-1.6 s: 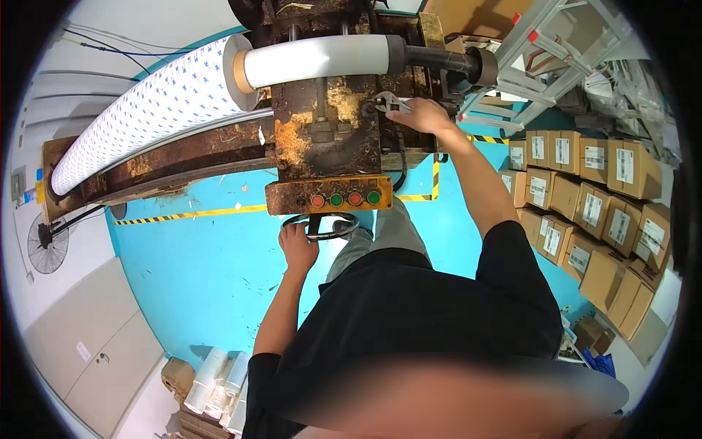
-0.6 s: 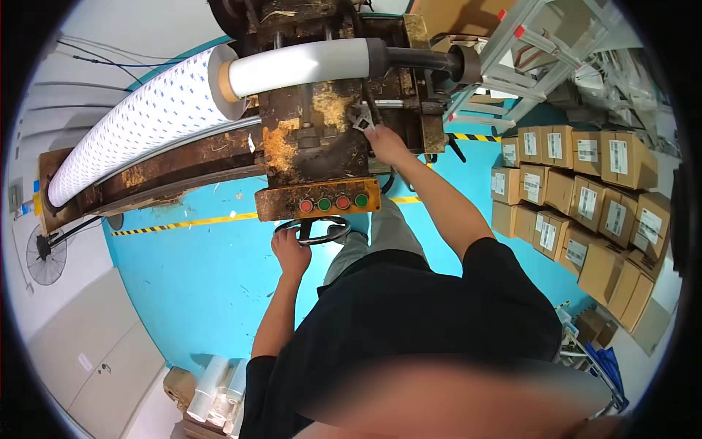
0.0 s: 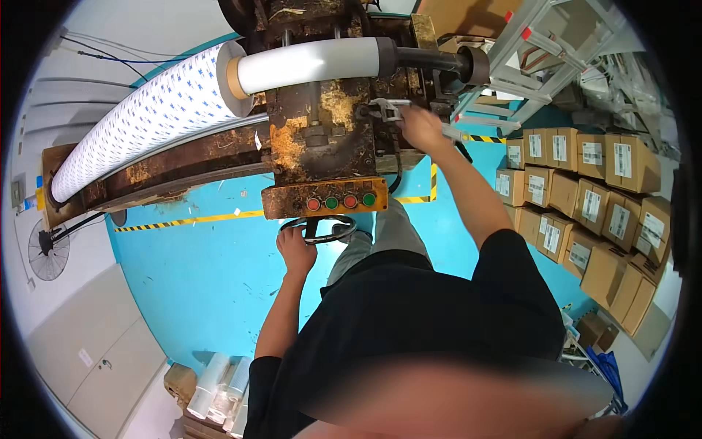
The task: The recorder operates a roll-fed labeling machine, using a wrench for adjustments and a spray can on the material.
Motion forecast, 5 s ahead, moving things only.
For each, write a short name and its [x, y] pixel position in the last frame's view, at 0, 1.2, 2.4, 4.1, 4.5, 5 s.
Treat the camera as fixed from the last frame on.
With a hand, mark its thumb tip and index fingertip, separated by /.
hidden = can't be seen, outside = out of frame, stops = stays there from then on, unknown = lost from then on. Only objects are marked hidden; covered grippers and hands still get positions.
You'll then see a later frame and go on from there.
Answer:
silver adjustable wrench: [408, 116] [391, 125] [397, 124] [349, 155] [334, 161] [334, 161]
left hand: [306, 240]/[303, 228] [307, 240]/[303, 228] [305, 239]/[303, 228] [306, 244]/[295, 225] [275, 290]/[260, 282] [209, 280]/[198, 272]
right hand: [402, 122]/[405, 112] [384, 135]/[398, 130] [393, 132]/[400, 121] [380, 158]/[371, 142] [347, 205]/[342, 193] [374, 197]/[372, 183]

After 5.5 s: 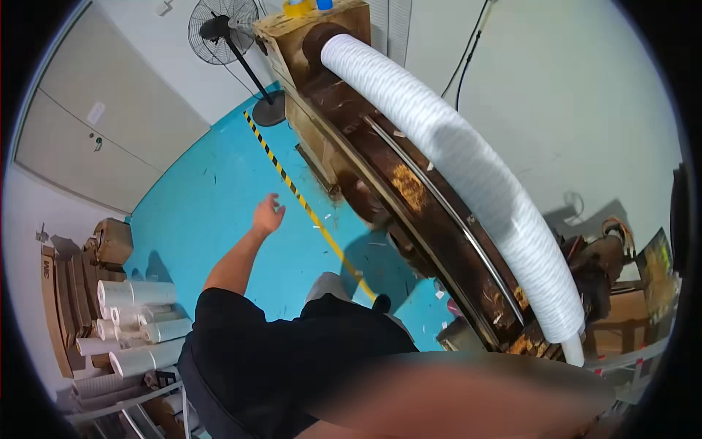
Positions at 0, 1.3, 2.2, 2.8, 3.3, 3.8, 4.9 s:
blue and white spray can: hidden [360, 66] [537, 261] [593, 236] [591, 251] [593, 255] [592, 257]
left hand: [282, 207]/[275, 195] [366, 73]/[421, 60] [543, 267]/[591, 241] [585, 256]/[604, 266] [582, 269]/[599, 279] stops
right hand: [519, 364]/[522, 367] [335, 128]/[388, 132] [435, 302]/[463, 298] [297, 317]/[293, 321] [325, 338]/[323, 339] [318, 331]/[315, 332] [348, 357]/[346, 359]

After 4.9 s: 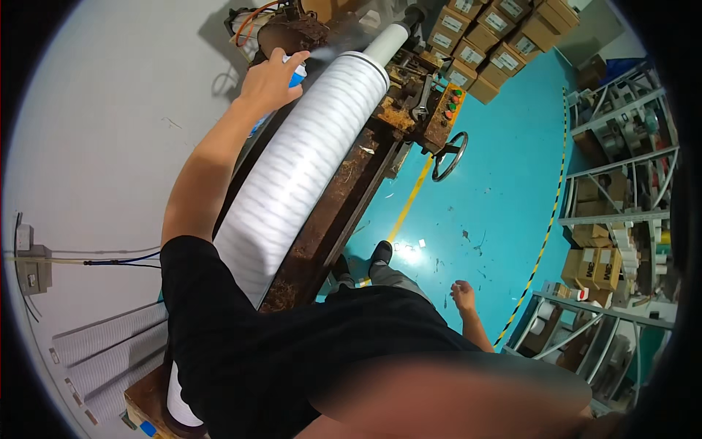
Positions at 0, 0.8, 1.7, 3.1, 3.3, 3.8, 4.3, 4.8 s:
blue and white spray can: [281, 92] [286, 88] [288, 89] [338, 154] [333, 191] [303, 222] [307, 209] [312, 198]
left hand: [293, 85]/[304, 53] [300, 83]/[311, 51] [299, 84]/[310, 53] [355, 142]/[324, 85] [341, 182]/[298, 141] [310, 215]/[263, 186] [312, 205]/[266, 180] [318, 197]/[268, 167]
right hand: [453, 285]/[455, 282] [453, 269]/[454, 265] [462, 207]/[463, 200] [434, 217]/[433, 214] [444, 206]/[444, 204] [431, 202]/[430, 197] [418, 175]/[415, 172] [418, 171]/[415, 168]

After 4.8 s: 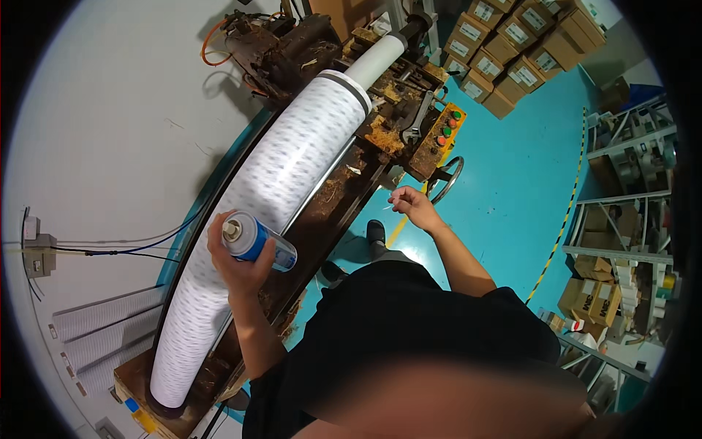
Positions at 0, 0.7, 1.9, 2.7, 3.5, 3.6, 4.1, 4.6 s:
blue and white spray can: [259, 243] [261, 237] [287, 214] [315, 223] [401, 151] [400, 136] [393, 117] [397, 131]
narrow white tape ring: [348, 86] [348, 86] [353, 75] [374, 51] [379, 58] stops
left hand: [266, 240]/[217, 214] [266, 237]/[219, 214] [288, 222]/[236, 198] [313, 234]/[260, 212] [404, 156]/[370, 144] [402, 137]/[367, 129] [402, 118]/[373, 109] [410, 136]/[371, 146]
right hand: [395, 201]/[393, 198] [376, 140]/[375, 133] [361, 93]/[364, 85] [385, 66]/[391, 57] [387, 68]/[392, 49] [396, 71]/[398, 52] [416, 17]/[410, 5] outside

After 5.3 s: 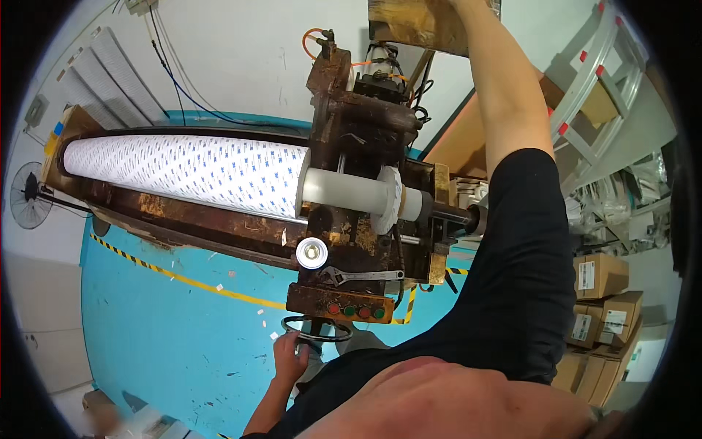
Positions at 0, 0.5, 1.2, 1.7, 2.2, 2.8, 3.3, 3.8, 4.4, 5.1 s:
silver adjustable wrench: [364, 275] [364, 275] [359, 270] [382, 272] [408, 277] [398, 255] [396, 252] [401, 246] [421, 265] [432, 343]
left hand: [307, 348]/[299, 333] [315, 351]/[308, 339] [321, 336]/[322, 329] [314, 335]/[317, 320] [311, 334]/[314, 318] [310, 335]/[314, 319] [308, 335]/[312, 320] [310, 333]/[313, 320] [312, 335]/[312, 324] [282, 319]/[282, 304]
right hand: outside outside [394, 281]/[389, 273] [406, 284]/[401, 275] [404, 291]/[406, 285] [397, 263]/[401, 256] [403, 264]/[404, 256] [412, 258]/[408, 247] [431, 271]/[427, 262] [419, 352]/[418, 351]

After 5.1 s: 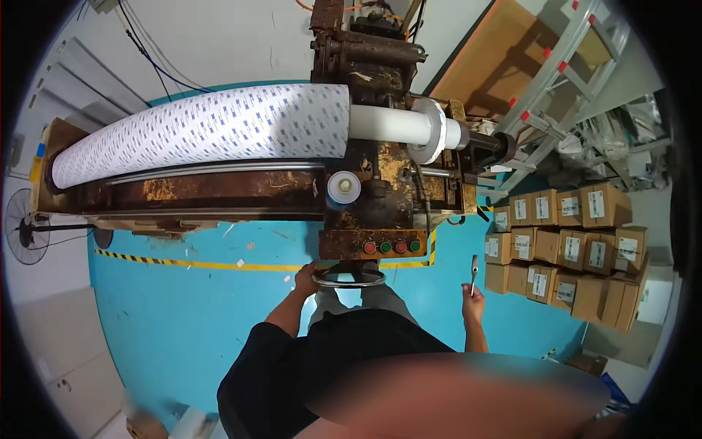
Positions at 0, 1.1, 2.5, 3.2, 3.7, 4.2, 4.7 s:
silver adjustable wrench: [474, 275] [456, 278] [460, 283] [458, 287] [463, 290] [458, 288] [462, 297]
metal handwheel: [348, 278] [336, 276] [328, 270] [326, 271] stops
left hand: [321, 278]/[319, 262] [315, 275]/[314, 273] [299, 268]/[297, 267] [296, 271]/[297, 268] [297, 272]/[296, 265] [297, 267]/[297, 266] [298, 266]/[296, 267]
right hand: [464, 285]/[462, 285] [446, 286]/[444, 288] [449, 293]/[448, 296] [448, 295]/[446, 298] [453, 298]/[451, 301] [449, 295]/[447, 298] [451, 305]/[449, 307]

